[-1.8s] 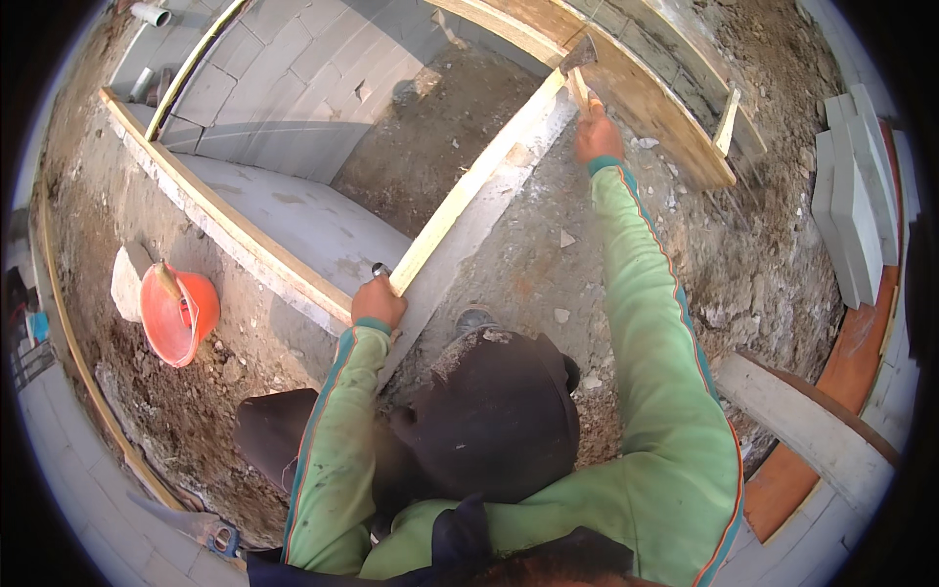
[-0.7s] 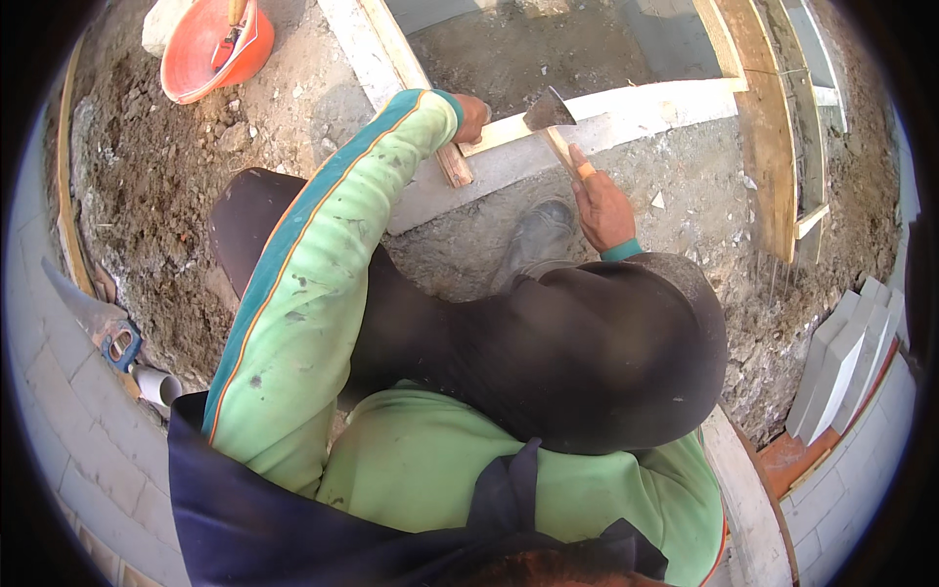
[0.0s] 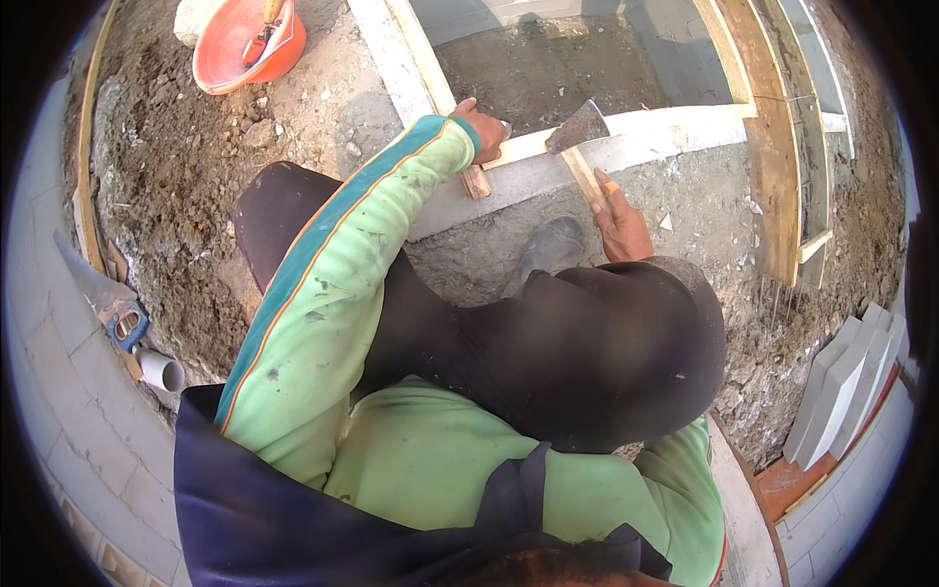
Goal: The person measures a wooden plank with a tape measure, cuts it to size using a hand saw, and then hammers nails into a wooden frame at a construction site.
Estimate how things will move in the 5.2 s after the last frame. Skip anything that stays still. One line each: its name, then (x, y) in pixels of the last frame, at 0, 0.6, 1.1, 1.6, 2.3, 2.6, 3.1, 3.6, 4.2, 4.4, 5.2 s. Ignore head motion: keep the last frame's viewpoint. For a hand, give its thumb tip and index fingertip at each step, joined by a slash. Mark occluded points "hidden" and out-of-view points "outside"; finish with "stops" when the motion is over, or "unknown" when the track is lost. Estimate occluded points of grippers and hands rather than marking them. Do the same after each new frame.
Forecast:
hatchet with wooden handle: (577, 154) (527, 78) (542, 114) (487, 235) (488, 213) (481, 211) (589, 261) (586, 374) (492, 312) (472, 257) (463, 257)
left hand: (494, 157)/(491, 142) (479, 159)/(443, 138) (455, 124)/(419, 82) (501, 138)/(468, 135) (496, 143)/(466, 141) (482, 146)/(463, 140) (471, 135)/(454, 127) (503, 131)/(483, 125) (493, 171)/(486, 147) (476, 180)/(489, 153) (454, 159)/(476, 146)
right hand: (594, 208)/(598, 171) (556, 97)/(557, 85) (579, 160)/(580, 134) (532, 239)/(523, 212) (533, 237)/(529, 219) (519, 237)/(523, 226) (566, 272)/(562, 273) (559, 367)/(553, 366) (471, 354)/(472, 356) (437, 276)/(446, 280) (436, 280)/(445, 282)

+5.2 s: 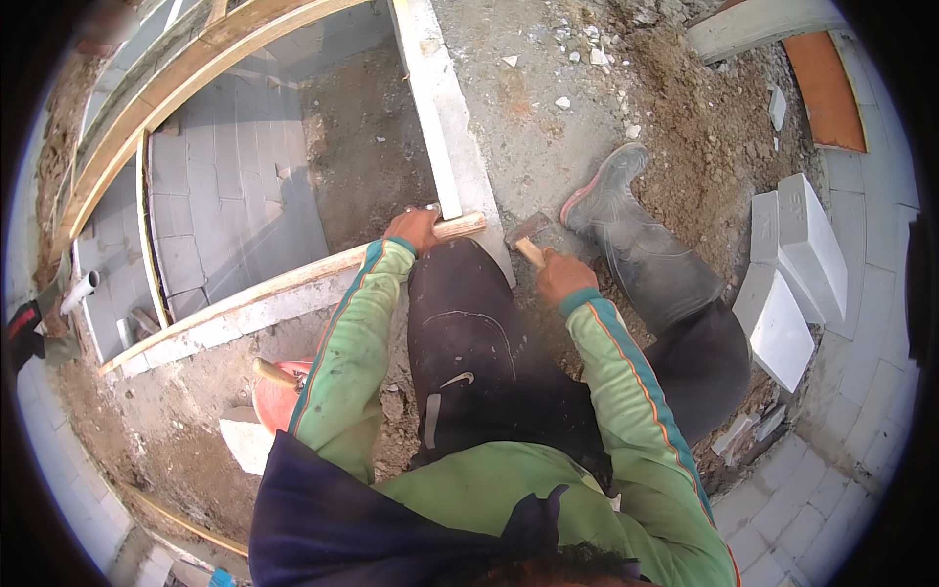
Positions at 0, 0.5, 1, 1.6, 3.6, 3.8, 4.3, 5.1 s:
hatchet with wooden handle: (530, 245) (415, 138) (365, 171) (402, 183) (499, 225) (499, 224) (499, 224) (488, 138)
left hand: (444, 244)/(434, 224) (444, 238)/(447, 225) (450, 241)/(450, 223) (448, 239)/(457, 226) (450, 165)/(431, 165) (451, 163)/(432, 165) (457, 167)/(435, 175) (454, 204)/(446, 200)
right hand: (546, 271)/(549, 263) (473, 150)/(454, 135) (401, 149)/(395, 148) (403, 160)/(403, 160) (531, 276)/(531, 256) (528, 276)/(528, 254) (525, 272)/(526, 253) (502, 173)/(504, 179)

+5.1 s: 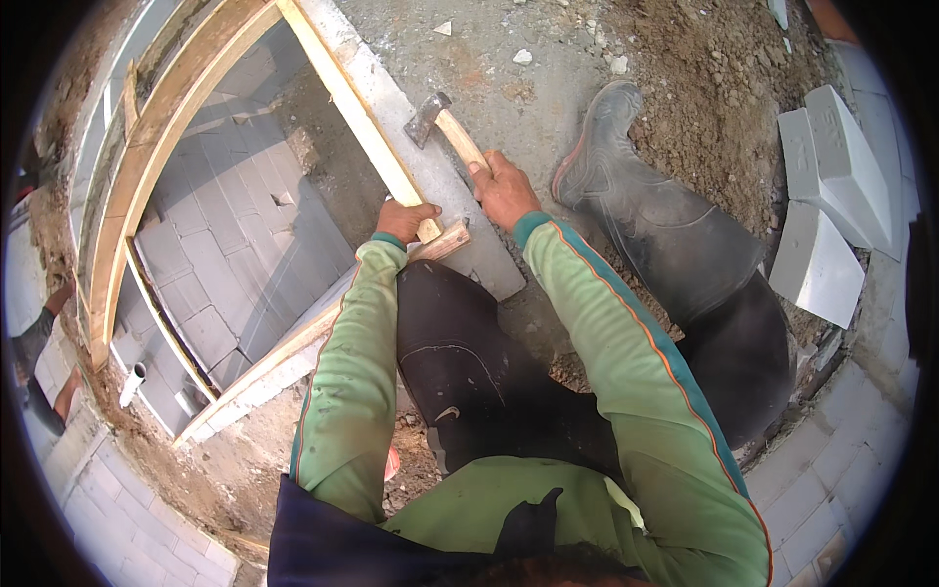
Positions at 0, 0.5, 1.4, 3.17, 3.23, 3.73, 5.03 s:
hatchet with wooden handle: (448, 129) (421, 106) (470, 171) (459, 156) (459, 159) (392, 84) (406, 182)
left hand: (437, 209)/(430, 205) (431, 218)/(425, 210) (440, 210)/(429, 211) (438, 223)/(425, 226) (438, 222)/(426, 225) (437, 240)/(423, 237) (383, 240)/(355, 229)
right hand: (475, 167)/(482, 168) (439, 134)/(449, 143) (506, 192)/(518, 197) (490, 178)/(499, 203) (490, 179)/(499, 203) (446, 106)/(459, 96) (372, 160)/(376, 140)

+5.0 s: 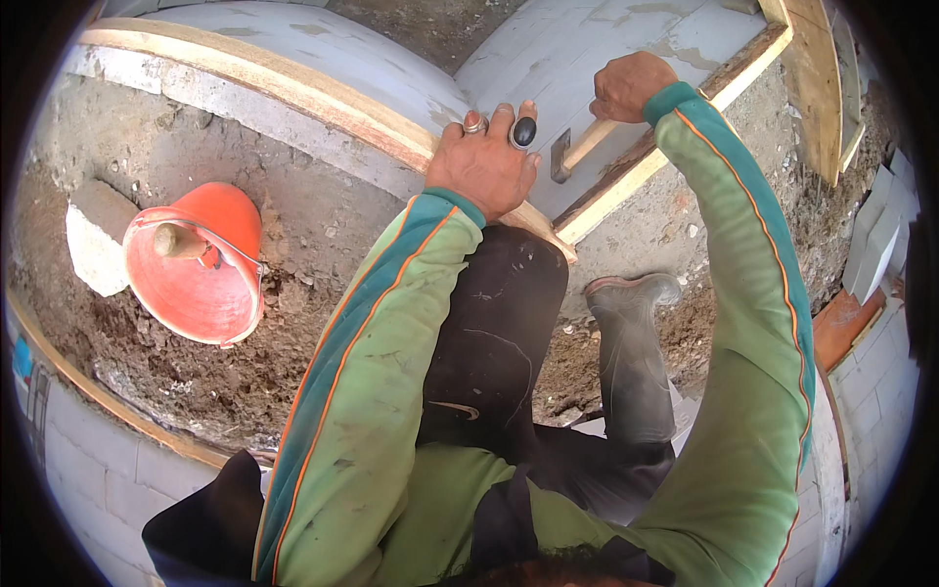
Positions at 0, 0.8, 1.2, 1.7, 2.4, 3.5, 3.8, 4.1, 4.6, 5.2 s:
hatchet with wooden handle: (580, 147) (570, 151) (577, 177) (756, 237) (613, 149) (585, 281) (561, 248) (561, 254) (596, 257) (638, 560)
left hand: (530, 162)/(526, 110) (532, 159)/(529, 101) (528, 154)/(526, 93) (521, 139)/(511, 90) (548, 196)/(531, 174) (597, 191)/(574, 166) (591, 186)/(571, 164) (590, 190)/(566, 161) (594, 197)/(567, 156) (466, 164)/(492, 128)
right hand: (602, 105)/(623, 105) (595, 122)/(616, 119) (603, 139)/(629, 134) (742, 288)/(750, 277) (650, 164)/(642, 155) (582, 316)/(575, 305) (562, 285)/(554, 282) (562, 290)/(553, 288) (586, 299)/(569, 302) (590, 573)/(599, 544)

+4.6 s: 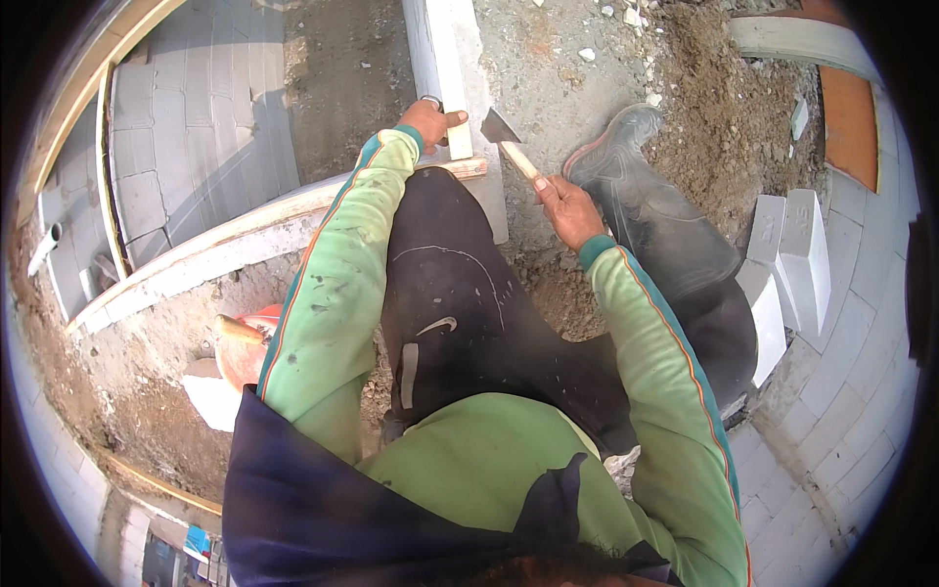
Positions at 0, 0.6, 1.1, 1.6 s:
hatchet with wooden handle: (511, 147) (825, 401) (736, 141) (549, 130)
left hand: (471, 118)/(444, 118) (377, 186)/(367, 154) (386, 320)/(385, 332) (387, 344)/(378, 332)
right hand: (537, 181)/(543, 198) (762, 469)/(755, 413) (707, 195)/(678, 170) (559, 149)/(551, 148)

